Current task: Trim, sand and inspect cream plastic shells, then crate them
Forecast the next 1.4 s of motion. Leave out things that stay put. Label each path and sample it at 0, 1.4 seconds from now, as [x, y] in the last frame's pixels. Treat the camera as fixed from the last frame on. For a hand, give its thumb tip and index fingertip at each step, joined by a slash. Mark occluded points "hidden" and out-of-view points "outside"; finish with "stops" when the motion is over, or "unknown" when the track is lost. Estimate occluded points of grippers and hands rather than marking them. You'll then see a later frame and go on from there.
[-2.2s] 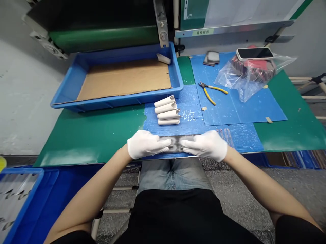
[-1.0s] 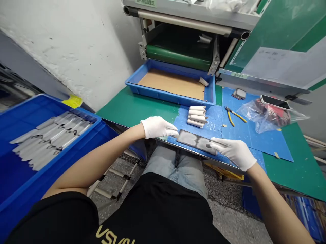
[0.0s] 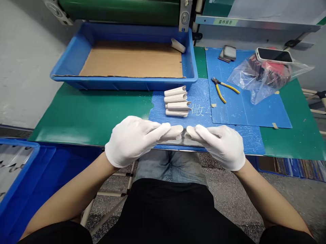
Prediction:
right hand: [197, 137]/[194, 129] [211, 142]/[199, 130]

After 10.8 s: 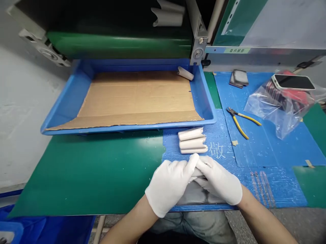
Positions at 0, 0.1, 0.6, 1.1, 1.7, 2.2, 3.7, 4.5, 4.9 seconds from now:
cream plastic shell: [190, 171] [191, 170] [183, 192] [171, 192] [169, 195] [172, 192] [183, 200] [176, 211] outside
cream plastic shell: [200, 178] [202, 178] [235, 195] [255, 194] [276, 200] [243, 197] [238, 194] [243, 217] outside
left hand: [191, 172]/[195, 156] [194, 175]/[197, 156] [190, 199]/[185, 184] [181, 197]/[169, 188] [179, 200]/[168, 191] [185, 193]/[171, 186] [194, 208]/[179, 195] [189, 221]/[180, 197] [216, 240]/outside
right hand: [193, 176]/[185, 161] [194, 177]/[188, 158] [249, 194]/[237, 156] [249, 197]/[251, 188] [269, 198]/[256, 188] [238, 198]/[238, 191] [235, 204]/[231, 188] [241, 224]/[232, 197] [284, 243]/outside

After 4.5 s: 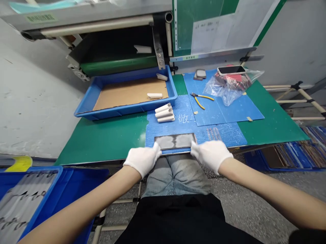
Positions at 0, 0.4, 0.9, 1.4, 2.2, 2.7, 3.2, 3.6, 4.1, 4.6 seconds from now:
cream plastic shell: [154, 150] [167, 151] [166, 141] [142, 138] [153, 139] [157, 142] stops
cream plastic shell: [197, 149] [192, 143] [188, 138] [206, 131] [195, 136] [196, 140] [194, 137] [194, 140] [194, 143] [193, 134]
left hand: [161, 152]/[158, 146] [164, 139]/[175, 148] [161, 134]/[172, 140] [143, 131]/[146, 138] [160, 141]/[154, 142] [163, 141]/[157, 142] [163, 142]/[157, 143] [162, 141]/[157, 142] [164, 143]/[159, 142] [162, 142]/[161, 138]
right hand: [193, 149]/[192, 142] [195, 132]/[187, 144] [192, 128]/[182, 139] [207, 124]/[201, 129] [192, 139]/[194, 135] [191, 141]/[194, 140] [190, 138]/[191, 133] [190, 140]/[190, 135] [187, 142]/[188, 136] [191, 138]/[185, 133]

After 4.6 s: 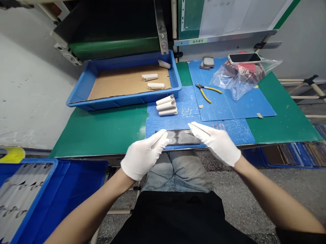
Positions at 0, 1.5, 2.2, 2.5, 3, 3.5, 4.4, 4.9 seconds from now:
cream plastic shell: [159, 140] [159, 137] [168, 136] [168, 136] [169, 136] [167, 137] [163, 137] [168, 137]
cream plastic shell: [199, 132] [195, 134] [189, 135] [189, 135] [187, 137] [189, 136] [191, 134] [188, 137]
left hand: [165, 141]/[164, 135] [167, 139]/[164, 133] [170, 141]/[167, 134] [170, 141]/[167, 134] [171, 141]/[167, 134] [171, 144]/[167, 136] [168, 141]/[165, 134] [171, 142]/[167, 133]
right hand: [197, 137]/[189, 130] [186, 136]/[190, 128] [185, 139]/[189, 132] [186, 139]/[190, 132] [183, 141]/[187, 135] [184, 139]/[188, 132] [184, 138]/[187, 130] [183, 142]/[185, 132]

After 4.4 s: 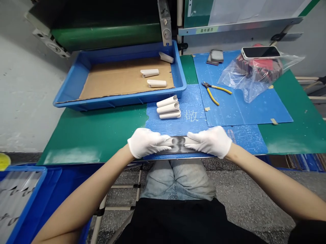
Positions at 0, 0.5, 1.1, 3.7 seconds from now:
left hand: [169, 149]/[165, 139] [172, 150]/[167, 139] [161, 150]/[160, 143] [164, 151]/[169, 142]
right hand: [186, 146]/[189, 135] [186, 152]/[188, 138] [200, 153]/[193, 142] unknown

